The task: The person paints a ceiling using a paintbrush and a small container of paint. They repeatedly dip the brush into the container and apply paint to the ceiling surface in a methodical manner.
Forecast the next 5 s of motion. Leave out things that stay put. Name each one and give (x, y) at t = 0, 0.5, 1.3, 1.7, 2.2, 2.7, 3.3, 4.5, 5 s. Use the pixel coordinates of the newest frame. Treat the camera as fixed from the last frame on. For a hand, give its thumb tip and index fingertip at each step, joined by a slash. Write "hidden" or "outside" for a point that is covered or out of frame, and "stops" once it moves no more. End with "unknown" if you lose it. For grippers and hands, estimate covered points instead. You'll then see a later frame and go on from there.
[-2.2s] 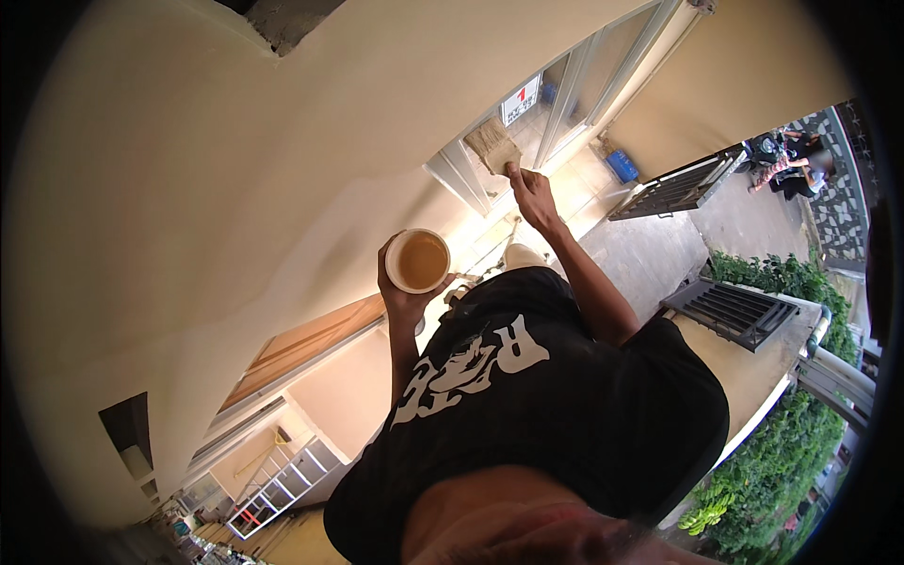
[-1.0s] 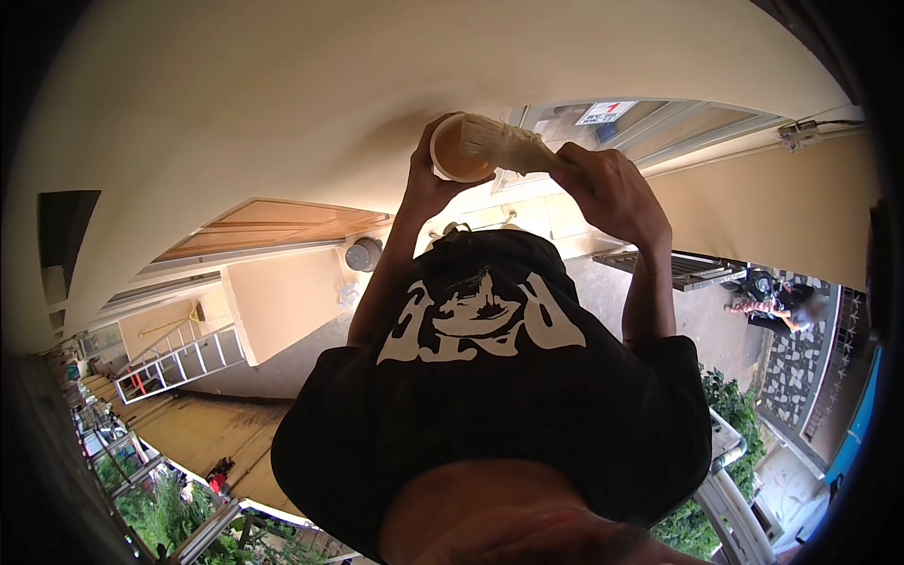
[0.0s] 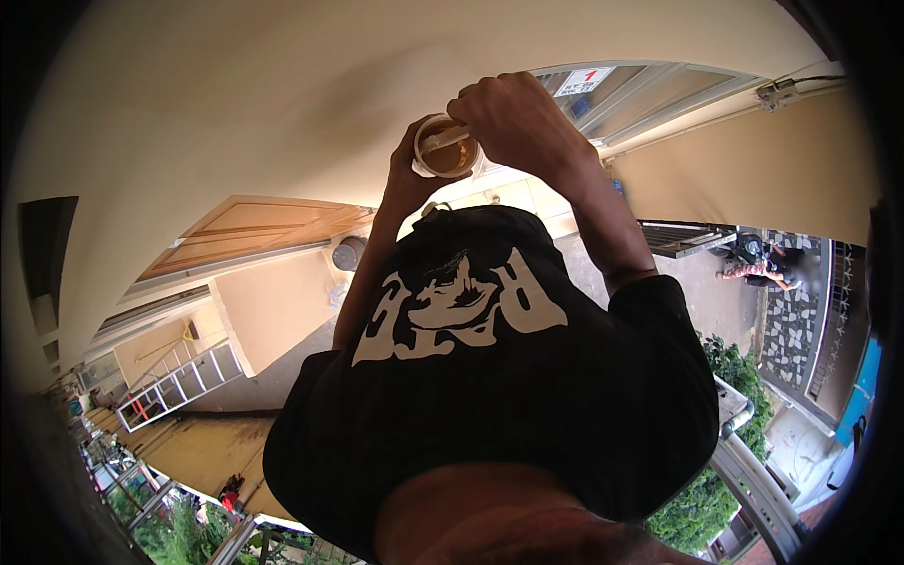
small white paint container: (445, 147) (450, 148) (453, 138) (479, 123) (429, 131) (386, 130) stops
wide paintbrush: (451, 136) (450, 135) (466, 127) (531, 124) (720, 79) (603, 57) (684, 63) (665, 66) (684, 49)
left hand: (471, 173)/(441, 118) (477, 174)/(449, 119) (480, 159)/(452, 111) (506, 148)/(477, 93) (460, 157)/(423, 100) (420, 152)/(378, 98) stops
right hand: (477, 115)/(471, 116) (469, 116)/(471, 117) (514, 136)/(495, 124) (566, 146)/(553, 130) (713, 102)/(726, 94) (629, 104)/(633, 78) (681, 87)/(685, 74) (674, 88)/(655, 105) (703, 79)/(679, 100)

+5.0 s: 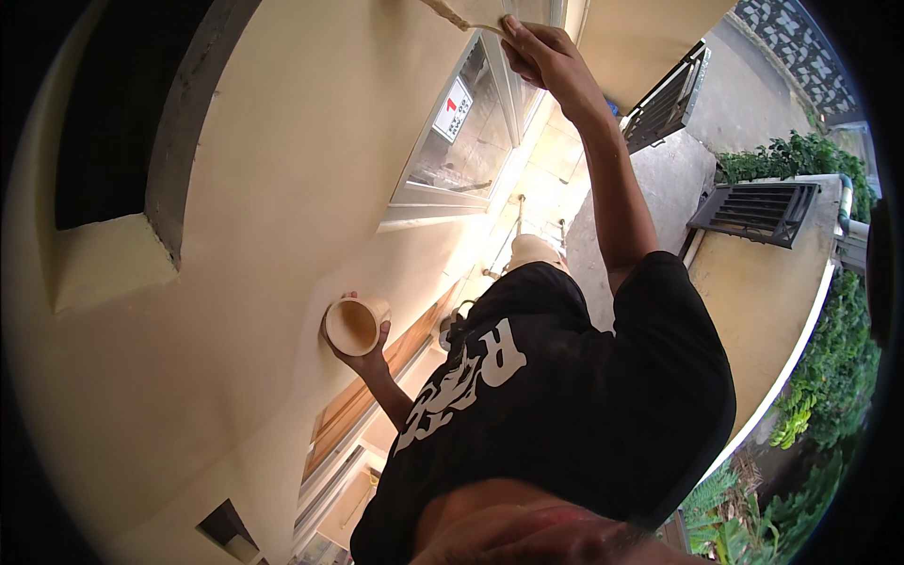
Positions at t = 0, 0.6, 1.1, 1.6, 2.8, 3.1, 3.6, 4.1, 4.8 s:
wide paintbrush: (458, 18) outside (488, 27) (506, 54) outside outside (522, 1) outside (494, 61)
right hand: (504, 22)/(514, 65) outside/(474, 33) (522, 40)/(521, 60) (522, 62)/(548, 89) outside outside outside/(563, 26) outside (512, 69)/(521, 99)

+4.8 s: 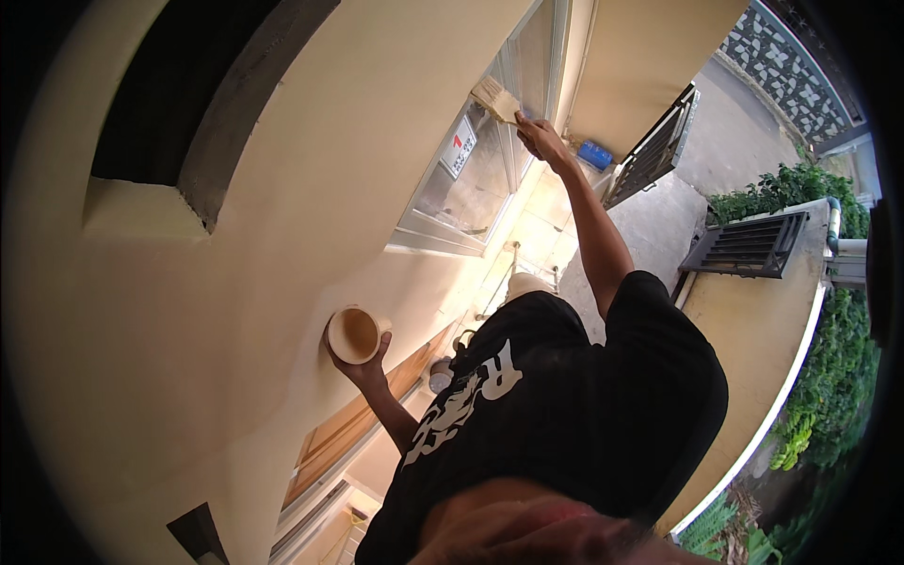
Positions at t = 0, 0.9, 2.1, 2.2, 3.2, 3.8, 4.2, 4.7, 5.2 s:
small white paint container: (356, 335) (385, 325) (398, 317) (400, 317) (407, 312) (419, 303) (420, 295) (429, 308) (431, 299)
wide paintbrush: (500, 103) (505, 86) (506, 23) (510, 38) (519, 25) (532, 12) (542, 2) (544, 5) (526, 9)
left hand: (388, 332)/(335, 316) (423, 315)/(360, 309) (435, 316)/(376, 293) (438, 316)/(379, 292) (446, 316)/(385, 290) (457, 312)/(399, 280) (460, 306)/(403, 272) (466, 317)/(411, 284) (470, 311)/(415, 276)
right hand: (516, 111)/(522, 140) (519, 93)/(527, 120) (523, 18)/(533, 52) (527, 35)/(539, 67) (528, 53)/(530, 40) (532, 29)/(534, 24) (550, 29)/(548, 14) (554, 34)/(551, 18) (542, 36)/(542, 18)

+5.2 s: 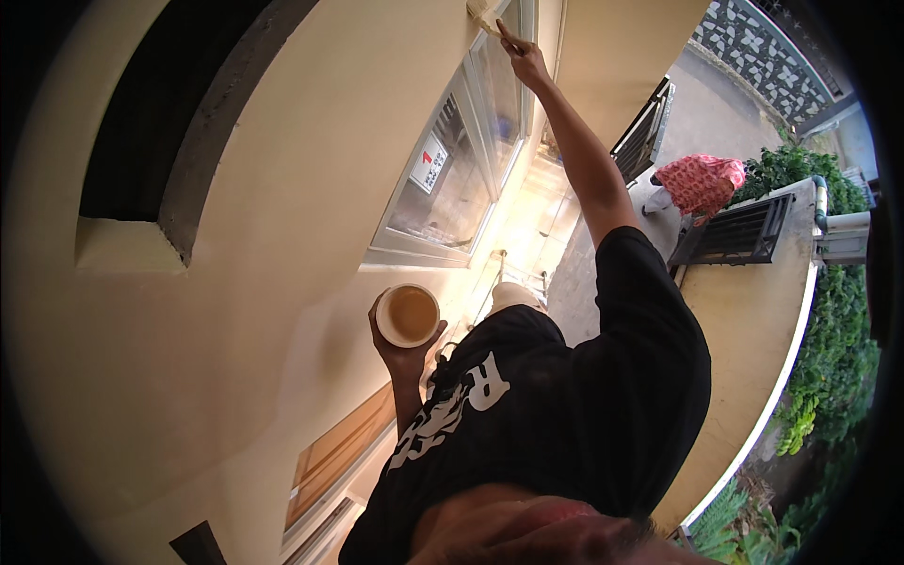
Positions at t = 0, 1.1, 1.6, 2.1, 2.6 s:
small white paint container: (407, 315) (408, 328) (398, 324) (382, 337) (369, 380)
wide paintbrush: (487, 18) (496, 17) (497, 20) (438, 134) (362, 366)
left hand: (446, 323)/(390, 294) (448, 331)/(386, 306) (437, 326)/(376, 306) (417, 331)/(356, 323) (397, 368)/(342, 375)
right hand: (505, 43)/(503, 26) (515, 22)/(519, 47) (512, 28)/(522, 56) (455, 157)/(459, 187) (378, 336)/(362, 337)

